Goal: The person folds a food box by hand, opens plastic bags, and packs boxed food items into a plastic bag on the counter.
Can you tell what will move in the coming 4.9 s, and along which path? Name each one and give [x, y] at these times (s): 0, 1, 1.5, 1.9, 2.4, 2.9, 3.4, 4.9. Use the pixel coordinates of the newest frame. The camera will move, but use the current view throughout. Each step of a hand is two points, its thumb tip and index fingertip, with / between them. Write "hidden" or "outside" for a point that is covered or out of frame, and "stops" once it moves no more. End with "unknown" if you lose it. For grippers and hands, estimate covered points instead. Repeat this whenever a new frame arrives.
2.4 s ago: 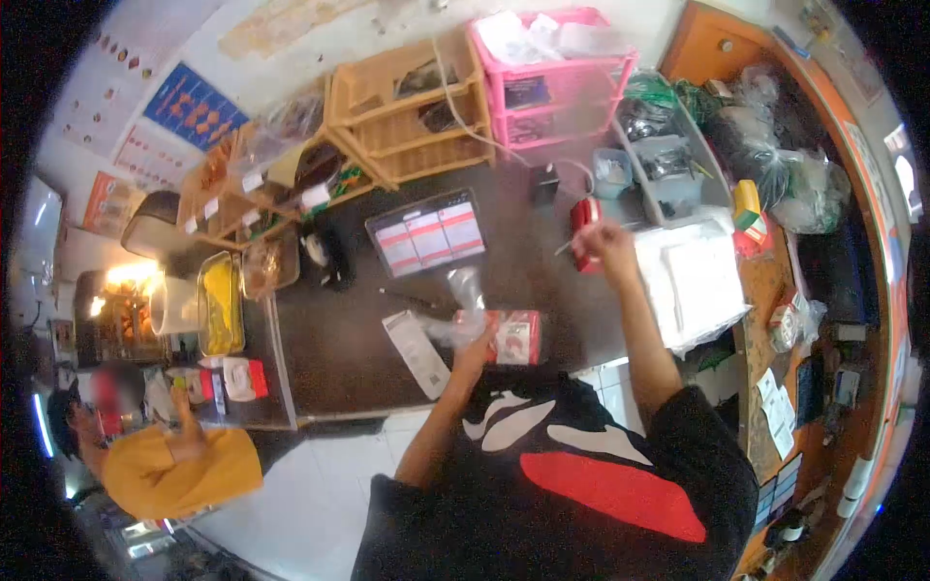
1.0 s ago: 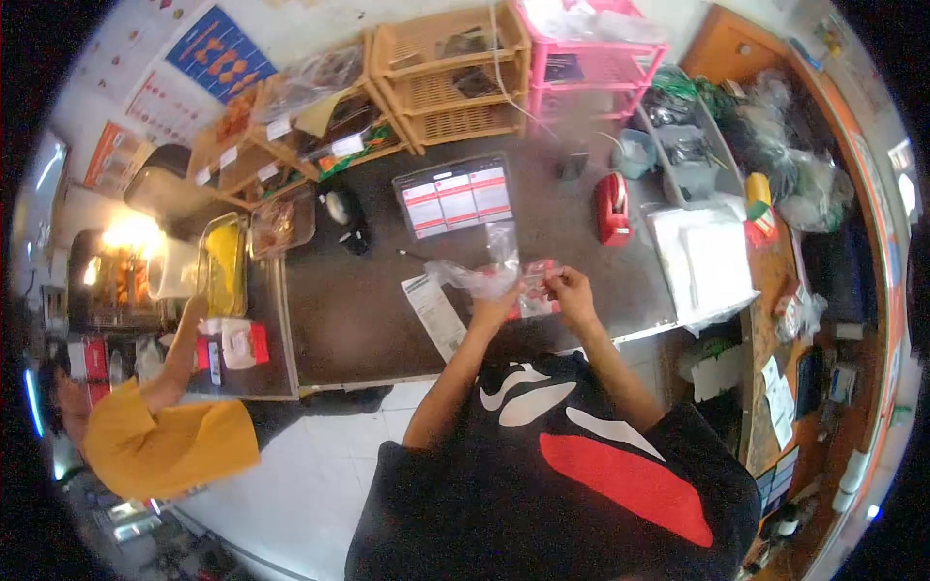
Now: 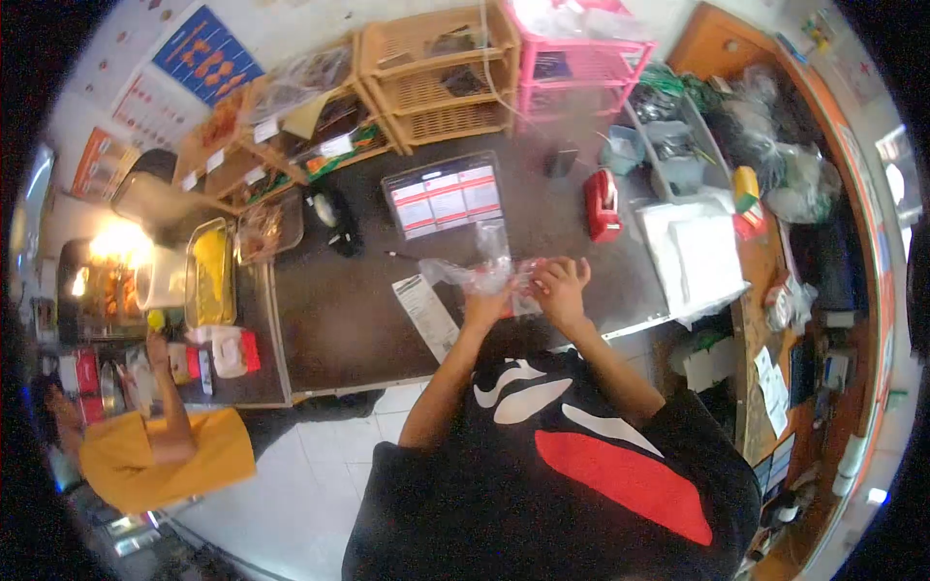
red food box in clear plastic bag: [516, 288] [513, 280] [511, 284] [511, 282] [513, 282] [511, 292] [515, 285] [501, 300]
white paper receipt: [427, 315] [427, 315] [427, 315] [427, 315] [427, 315] [427, 315] [427, 315] [602, 285]
left hand: [513, 282]/[504, 272] [507, 286]/[496, 273] [508, 284]/[500, 277] [505, 284]/[498, 278] [508, 282]/[505, 278] [506, 287]/[503, 281] [499, 281]/[501, 278] [594, 249]/[596, 250]
right hand: [535, 286]/[537, 277] [512, 296]/[517, 293] [526, 275]/[524, 272] [525, 287]/[527, 282] [522, 288]/[523, 282] [516, 279]/[517, 277] [518, 309]/[518, 301] [621, 227]/[624, 224]

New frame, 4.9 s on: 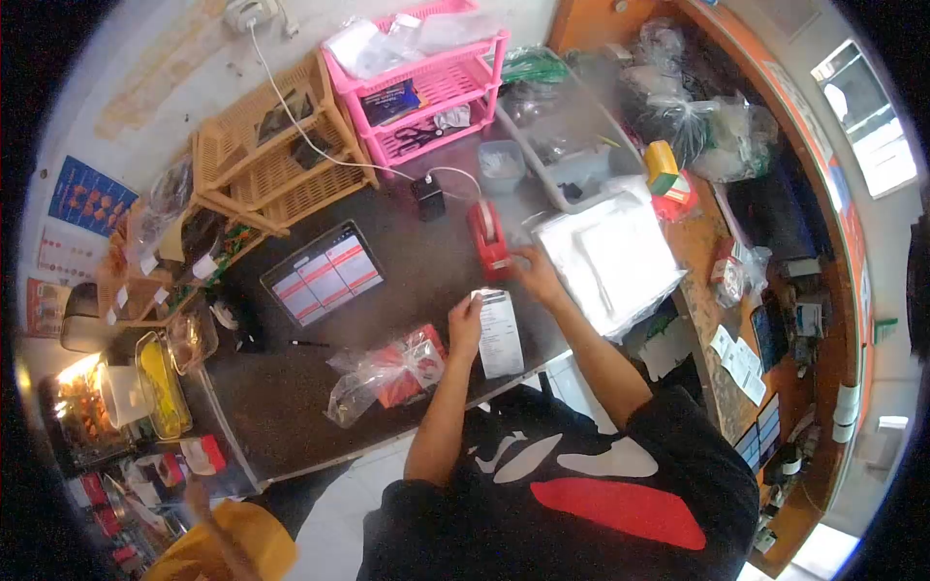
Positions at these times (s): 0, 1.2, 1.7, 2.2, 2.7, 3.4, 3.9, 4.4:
red food box in clear plastic bag: [401, 369] [401, 369] [401, 369] [401, 369] [401, 369] [405, 356] [397, 395] [514, 403]
white paper receipt: [498, 334] [513, 341] [447, 373] [445, 371] [445, 371] [445, 371] [445, 371] hidden
strip of clear tape: [501, 263] [504, 291] hidden hidden hidden hidden hidden hidden
strip of clear tape: hidden hidden hidden [508, 286] [508, 322] [438, 338] hidden hidden
left hand: [480, 297]/[485, 296] [509, 324]/[501, 325] [446, 386]/[434, 386] [497, 279]/[505, 284] [495, 290]/[490, 292] [400, 346]/[386, 337] [360, 409]/[343, 407] [387, 462]/[383, 459]
right hand: [507, 264]/[513, 257] [500, 292]/[503, 291] [437, 318]/[444, 285] [516, 282]/[516, 287] [517, 337]/[521, 334] [458, 347]/[462, 328] [398, 395]/[377, 381] [558, 377]/[549, 373]

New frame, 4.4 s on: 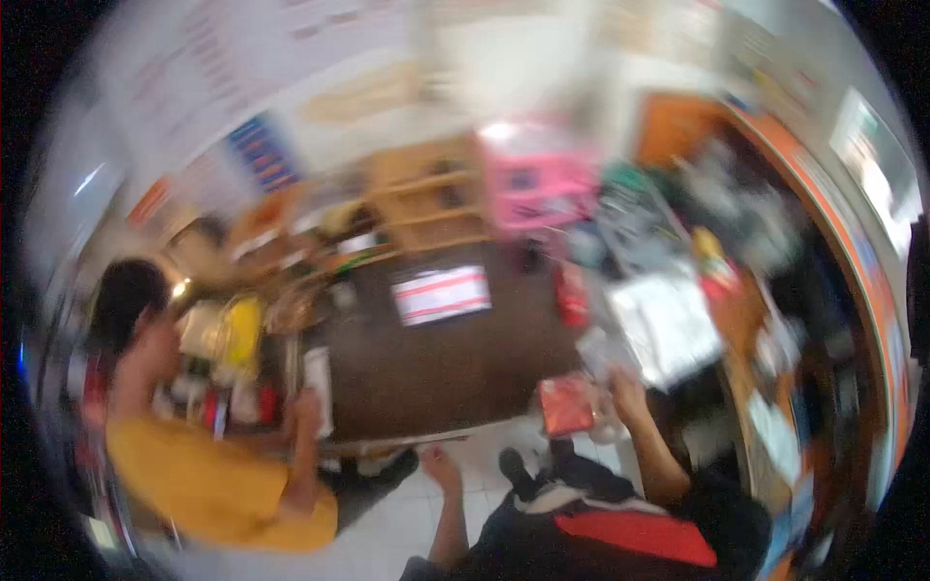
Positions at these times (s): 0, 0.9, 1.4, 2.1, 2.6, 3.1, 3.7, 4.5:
red food box in clear plastic bag: [571, 404] [781, 349] stops
left hand: [443, 448]/[440, 446] [592, 447]/[588, 449] [553, 497]/[553, 501] [467, 526]/[472, 527] [470, 497]/[472, 500] [464, 454]/[467, 458] [447, 478]/[454, 484] [439, 476]/[445, 477]
right hand: [610, 374]/[604, 373] [776, 341]/[778, 339] [703, 328]/[706, 315] [632, 365]/[637, 359] [683, 346]/[688, 344] [683, 332]/[691, 336] [675, 339]/[690, 336] [683, 338]/[685, 342]

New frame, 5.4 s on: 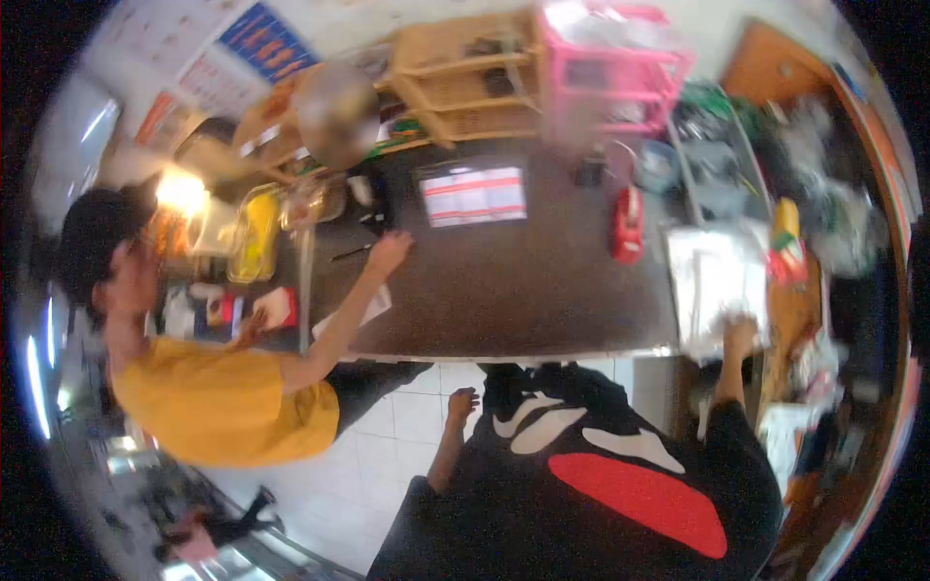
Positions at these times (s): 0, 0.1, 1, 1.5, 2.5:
left hand: [470, 389]/[475, 387] [471, 389]/[476, 387] [488, 386]/[485, 387] [470, 376]/[470, 378] [517, 309]/[498, 252]
right hand: [728, 318]/[741, 318] [718, 312]/[734, 305] [654, 236]/[663, 228] [661, 233]/[666, 227] [528, 249]/[534, 240]

